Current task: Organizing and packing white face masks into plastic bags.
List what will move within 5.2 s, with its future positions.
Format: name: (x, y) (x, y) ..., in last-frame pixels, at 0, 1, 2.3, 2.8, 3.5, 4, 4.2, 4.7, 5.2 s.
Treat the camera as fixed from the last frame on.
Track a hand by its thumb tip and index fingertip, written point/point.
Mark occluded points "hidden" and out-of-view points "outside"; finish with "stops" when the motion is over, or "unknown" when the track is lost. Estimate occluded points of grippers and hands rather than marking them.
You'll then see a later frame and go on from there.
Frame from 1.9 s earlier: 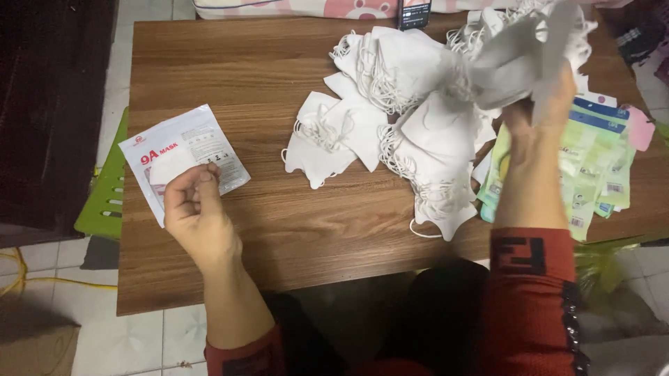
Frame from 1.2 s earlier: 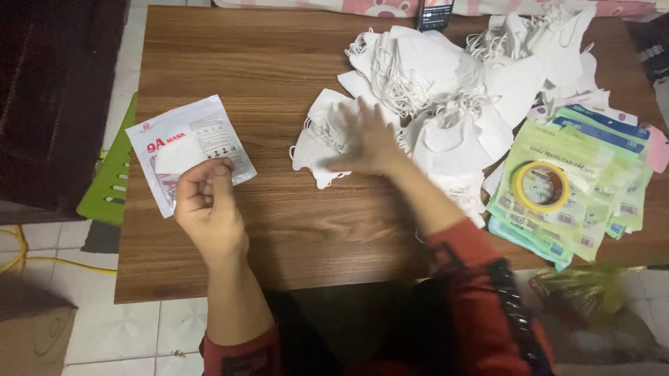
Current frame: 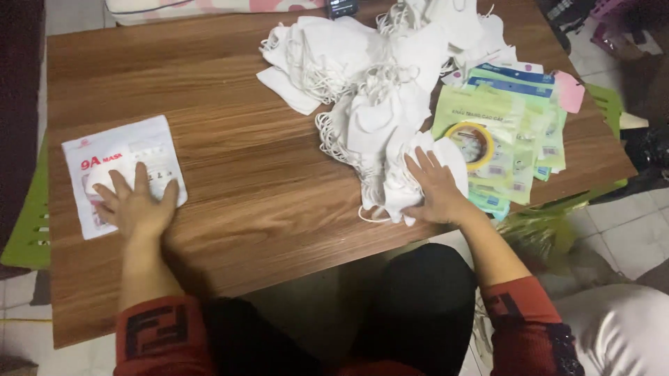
small bunch of white masks: (423, 178) (393, 175) stops
stack of folded white masks: hidden (461, 109) (296, 208) (300, 208) (274, 184) (282, 186) (280, 185) (301, 203) (304, 213)
left hand: (172, 185)/(138, 168) (267, 175)/(265, 159) (262, 187)/(269, 181) (271, 191)/(282, 184) (263, 183)/(268, 171) (257, 178)/(260, 170) (257, 178)/(260, 169) (269, 188)/(276, 179) (284, 197)/(290, 186)
right hand: (406, 217)/(406, 159) (460, 108)/(463, 103) (309, 193)/(308, 185) (306, 188)/(308, 183) (413, 155)/(408, 143) (409, 165)/(425, 129) (411, 155)/(418, 140) (317, 187)/(317, 177) (305, 195)/(308, 185)

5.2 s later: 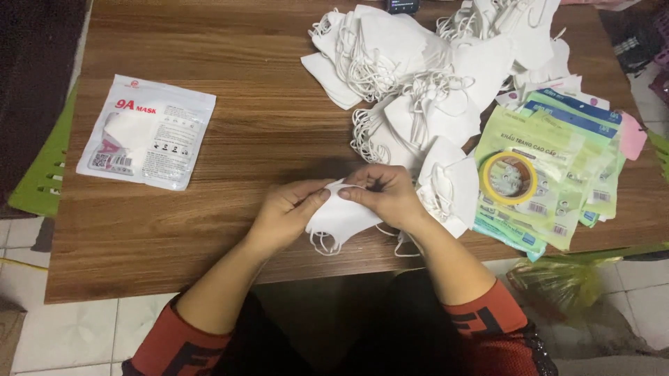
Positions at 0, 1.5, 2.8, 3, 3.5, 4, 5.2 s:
stack of folded white masks: (340, 215) (317, 181) (334, 202) (337, 202) (317, 175) (313, 181) (319, 192)
left hand: (324, 194)/(331, 184) (298, 169)/(300, 159) (319, 188)/(321, 166) (323, 199)/(335, 185) (300, 177)/(315, 165) (306, 182)/(315, 168) (307, 177)/(309, 174)
right hand: (343, 196)/(348, 186) (422, 141)/(428, 140) (335, 201)/(348, 164) (342, 195)/(347, 177) (461, 181)/(486, 154) (459, 149)/(465, 141) (401, 165)/(402, 136)

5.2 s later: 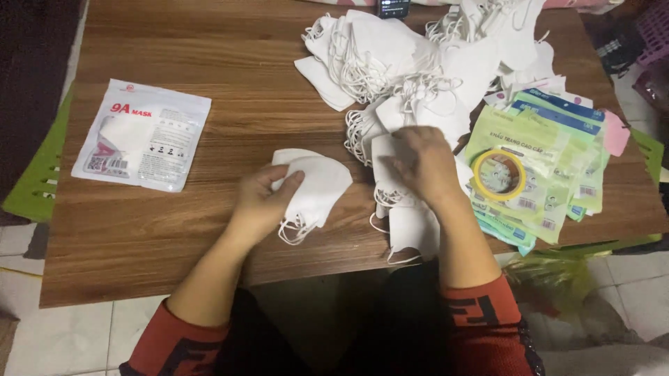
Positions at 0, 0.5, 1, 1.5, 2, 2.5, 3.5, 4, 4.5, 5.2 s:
stack of folded white masks: (314, 190) (309, 185) (327, 194) (328, 200) (313, 182) (311, 182) (304, 180) (325, 193) stops
left hand: (301, 176)/(303, 173) (289, 167)/(295, 167) (305, 173)/(310, 174) (312, 182)/(315, 181) (298, 171)/(300, 168) (294, 170)/(298, 170) (287, 167)/(290, 167) (299, 173)/(304, 174) (311, 180)/(311, 179) (300, 178)/(302, 176)
right hand: (392, 163)/(392, 135) (405, 146)/(401, 136) (357, 173)/(360, 163) (341, 177)/(344, 162) (402, 165)/(411, 124) (404, 162)/(410, 130) (423, 133)/(428, 128) (351, 172)/(354, 161) (345, 178)/(347, 169) (409, 162)/(409, 136)

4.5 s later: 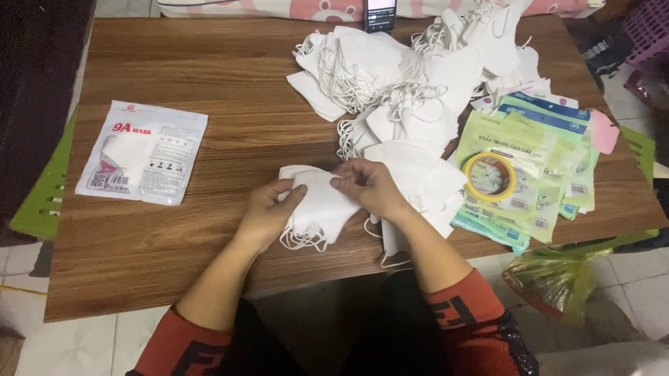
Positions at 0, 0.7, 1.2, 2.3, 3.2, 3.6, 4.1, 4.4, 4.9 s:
stack of folded white masks: (318, 204) (314, 204) (302, 197) (311, 203) (305, 198) (321, 202) (309, 195) (307, 193) (326, 208)
left hand: (303, 190)/(304, 189) (293, 188)/(295, 187) (289, 184)/(290, 184) (296, 189)/(298, 189) (289, 179)/(294, 174) (294, 181)/(302, 177) (285, 177)/(287, 169) (278, 175)/(273, 151) (308, 188)/(310, 180)
right hand: (336, 186)/(338, 177) (399, 168)/(396, 144) (394, 145)/(402, 139) (370, 165)/(372, 151) (371, 165)/(374, 154) (338, 183)/(340, 177) (400, 170)/(409, 156) (402, 191)/(407, 172) (350, 199)/(355, 188)

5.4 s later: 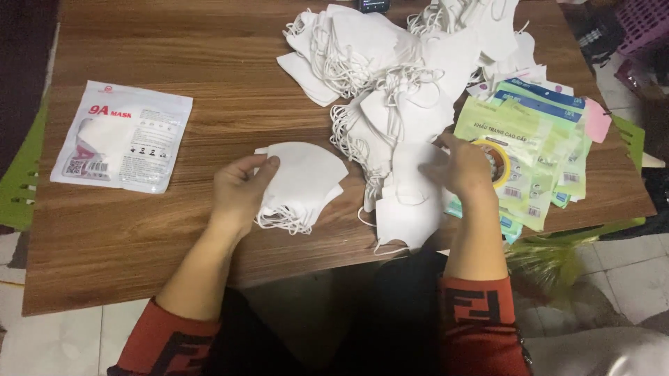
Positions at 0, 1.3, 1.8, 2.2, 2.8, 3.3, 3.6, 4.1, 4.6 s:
stack of folded white masks: (301, 184) (301, 181) (299, 180) (296, 187) (308, 194) (238, 141) (236, 144) (257, 159) (294, 183)
few folded white masks: hidden hidden hidden hidden hidden (291, 198) (312, 189) (338, 171) (342, 170)
left hand: (275, 163)/(272, 159) (277, 164)/(275, 157) (269, 161)/(269, 156) (281, 169)/(279, 163) (290, 175)/(286, 169) (199, 140)/(196, 133) (197, 137)/(172, 117) (242, 161)/(237, 142) (286, 173)/(280, 164)
right hand: (427, 167)/(437, 144) (401, 182)/(402, 171) (408, 191)/(410, 178) (372, 181)/(373, 167) (318, 175)/(324, 167) (296, 202)/(314, 163) (325, 188)/(328, 164) (363, 151)/(357, 143) (328, 157)/(328, 154)

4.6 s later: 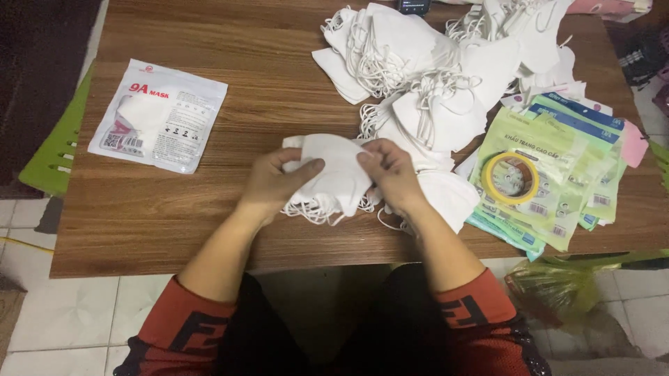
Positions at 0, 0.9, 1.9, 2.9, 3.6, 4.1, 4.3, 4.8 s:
stack of folded white masks: (327, 175) (314, 169) (329, 185) (321, 179) (320, 180) stops
left hand: (323, 165)/(316, 156) (284, 138)/(297, 154) (320, 155)/(313, 150) (301, 136)/(309, 157) (304, 138)/(312, 157) stops
right hand: (363, 154)/(362, 151) (314, 192)/(331, 165) (340, 170)/(348, 155) (351, 173)/(353, 143) (351, 168)/(347, 156) (353, 171)/(348, 161) (352, 170)/(349, 151) (351, 169)/(346, 156)

